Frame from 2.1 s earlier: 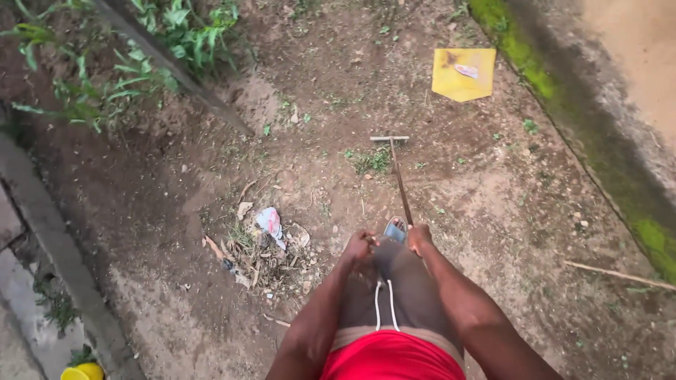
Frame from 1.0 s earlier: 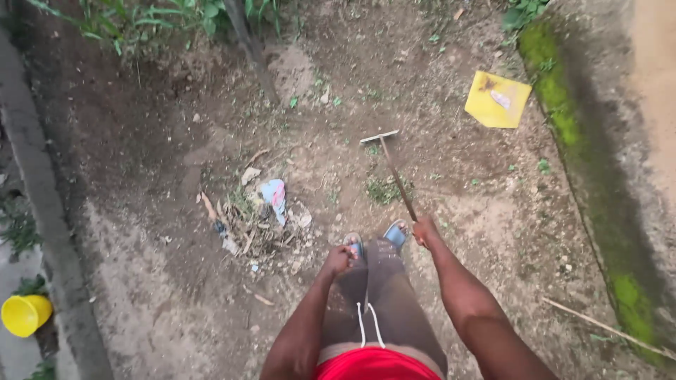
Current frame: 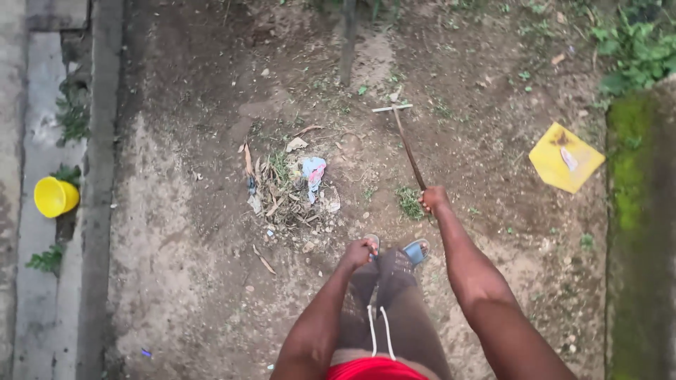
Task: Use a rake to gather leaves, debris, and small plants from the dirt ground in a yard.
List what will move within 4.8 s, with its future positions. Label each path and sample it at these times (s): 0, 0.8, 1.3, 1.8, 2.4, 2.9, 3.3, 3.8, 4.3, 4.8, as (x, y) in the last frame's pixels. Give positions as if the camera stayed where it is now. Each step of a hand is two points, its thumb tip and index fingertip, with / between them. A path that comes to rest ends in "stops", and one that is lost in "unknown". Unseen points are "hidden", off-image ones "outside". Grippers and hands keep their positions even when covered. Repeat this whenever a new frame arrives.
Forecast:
long-handled rake: (409, 151) (410, 234) (398, 212) (445, 268) (463, 248) (418, 273) (440, 241) (410, 273) (436, 236) (425, 279)
left hand: (372, 249)/(376, 248) (329, 236)/(334, 235) (328, 267)/(331, 260) (364, 247)/(369, 243) (380, 207)/(388, 207) (386, 223)/(385, 231) (388, 229)/(392, 238) (375, 237)/(378, 242) (360, 226)/(367, 228) (367, 214)/(373, 218)
right hand: (424, 192)/(421, 194) (448, 280)/(445, 290) (442, 250)/(446, 251) (505, 338)/(496, 334) (444, 286)/(439, 287) (398, 321)/(394, 325) (413, 286)/(413, 286) (399, 335)/(399, 336) (414, 289)/(412, 288) (396, 316)/(397, 320)

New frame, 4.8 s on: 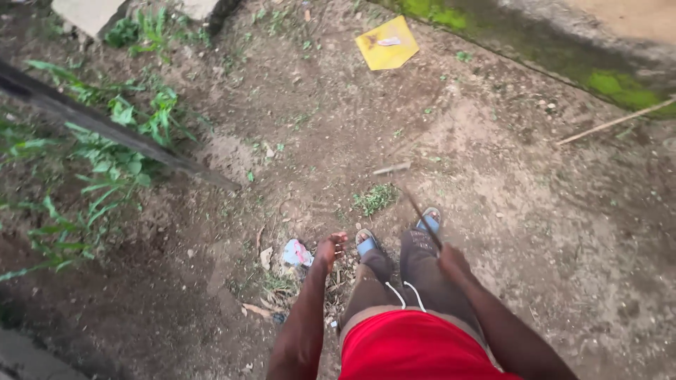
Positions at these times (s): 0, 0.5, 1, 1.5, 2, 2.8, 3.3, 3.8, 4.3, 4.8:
long-handled rake: (419, 213) (437, 169) (435, 209) (471, 199) (440, 219) (395, 197) (393, 167) (382, 152) (390, 142) (411, 146)
left hand: (338, 237)/(345, 232) (362, 234)/(368, 229) (343, 234)/(346, 232) (392, 233)/(393, 228) (354, 241)/(359, 237) (398, 232)/(401, 241) (379, 182)/(376, 180) (380, 135)/(378, 136) (371, 146)/(371, 147) (410, 183)/(412, 185)
right hand: (440, 255)/(445, 255) (445, 209)/(448, 210) (446, 249)/(447, 249) (476, 234)/(472, 239) (425, 250)/(426, 256) (392, 242)/(387, 245) (369, 301)/(373, 297) (332, 315)/(326, 306) (343, 256)/(333, 241) (406, 263)/(388, 247)

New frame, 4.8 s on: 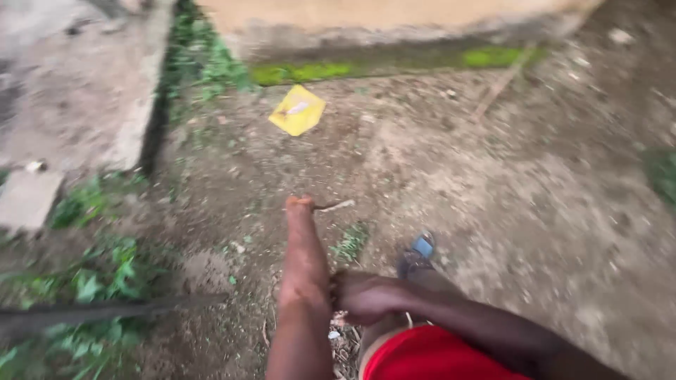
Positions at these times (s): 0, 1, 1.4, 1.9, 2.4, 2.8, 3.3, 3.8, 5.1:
long-handled rake: (319, 209) (378, 226) (419, 171) (453, 170) (509, 92) (482, 76) (459, 59) (480, 110) (449, 84)
left hand: (347, 231)/(349, 232) (388, 253)/(391, 255) (419, 250)/(417, 253) (458, 211)/(462, 220) (508, 154)/(507, 163) (479, 109)/(482, 115) (438, 92)/(437, 98) (442, 92)/(445, 97) (452, 111)/(455, 116)
right hand: (346, 324)/(327, 316) (393, 247)/(389, 256) (410, 228)/(405, 233) (447, 197)/(449, 203) (489, 143)/(481, 149) (468, 109)/(468, 112) (472, 84)/(474, 90) (509, 144)/(512, 146) (472, 114)/(471, 117)

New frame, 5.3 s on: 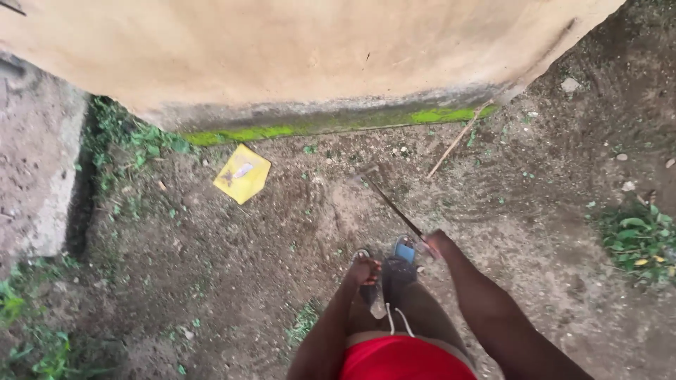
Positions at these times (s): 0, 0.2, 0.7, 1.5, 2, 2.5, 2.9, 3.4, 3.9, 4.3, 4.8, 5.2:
long-handled rake: (394, 207) (412, 240) (419, 194) (414, 230) (404, 209) (436, 212) (422, 204) (467, 238) (496, 181) (463, 224) (468, 225) (470, 220)
left hand: (374, 257)/(382, 262) (371, 260)/(375, 262) (366, 263)/(367, 264) (377, 254)/(379, 255) (374, 257)/(377, 259) (373, 255)/(376, 258) (382, 253)/(387, 256) (391, 251)/(393, 254) (405, 252)/(407, 254) (396, 256)/(397, 260) (400, 252)/(401, 254) (387, 256)/(389, 261)
right hand: (421, 237)/(425, 243) (440, 284)/(444, 284) (434, 242)/(439, 240) (424, 285)/(419, 287) (421, 254)/(433, 254) (450, 259)/(454, 263) (429, 259)/(433, 257) (471, 296)/(471, 299) (485, 217)/(483, 216) (440, 275)/(441, 275) (448, 267)/(450, 269) (455, 254)/(455, 255)

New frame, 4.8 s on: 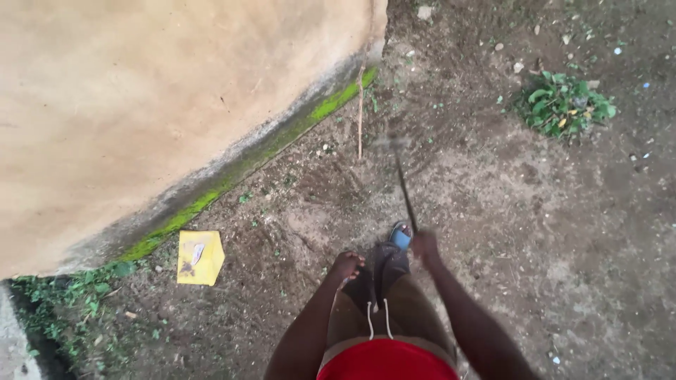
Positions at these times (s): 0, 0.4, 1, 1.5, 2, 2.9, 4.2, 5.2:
long-handled rake: (406, 193) (407, 186) (404, 200) (378, 246) (371, 222) (411, 265) (405, 288) (383, 366)
left hand: (361, 257)/(363, 258) (353, 269)/(357, 271) (349, 279)/(353, 279) (349, 285)/(354, 285) (346, 287)/(350, 287) (392, 328)/(395, 321) outside outside
right hand: (412, 240)/(414, 240) (414, 222)/(413, 223) (417, 252)/(420, 253) (401, 279)/(400, 280) (400, 262)/(400, 264) (448, 288)/(447, 292) (452, 332)/(450, 329) outside

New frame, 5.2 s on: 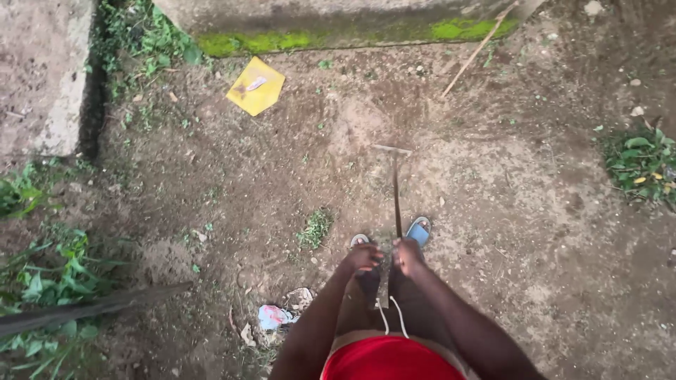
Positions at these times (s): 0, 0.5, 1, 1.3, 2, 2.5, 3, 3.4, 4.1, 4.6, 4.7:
long-handled rake: (397, 198) (401, 180) (400, 150) (405, 168) (386, 215) (366, 194) (377, 211) (397, 227) (429, 234) (423, 302) (418, 311)
left hand: (380, 250)/(383, 250) (375, 230)/(384, 237) (375, 232)/(378, 233) (388, 221)/(392, 225) (370, 267)/(375, 265) (358, 274)/(360, 265) (341, 262)/(345, 259) (350, 256)/(355, 257) (375, 297)/(379, 295) (394, 339)/(396, 332) (396, 341)/(390, 335)
right hand: (395, 241)/(396, 244) (406, 199)/(409, 198) (393, 168)/(395, 164) (405, 186)/(405, 182) (402, 242)/(402, 245) (384, 223)/(386, 225) (400, 247)/(400, 248) (425, 269)/(421, 272) (443, 267)/(444, 269) (444, 326)/(446, 330) (451, 334)/(451, 339)

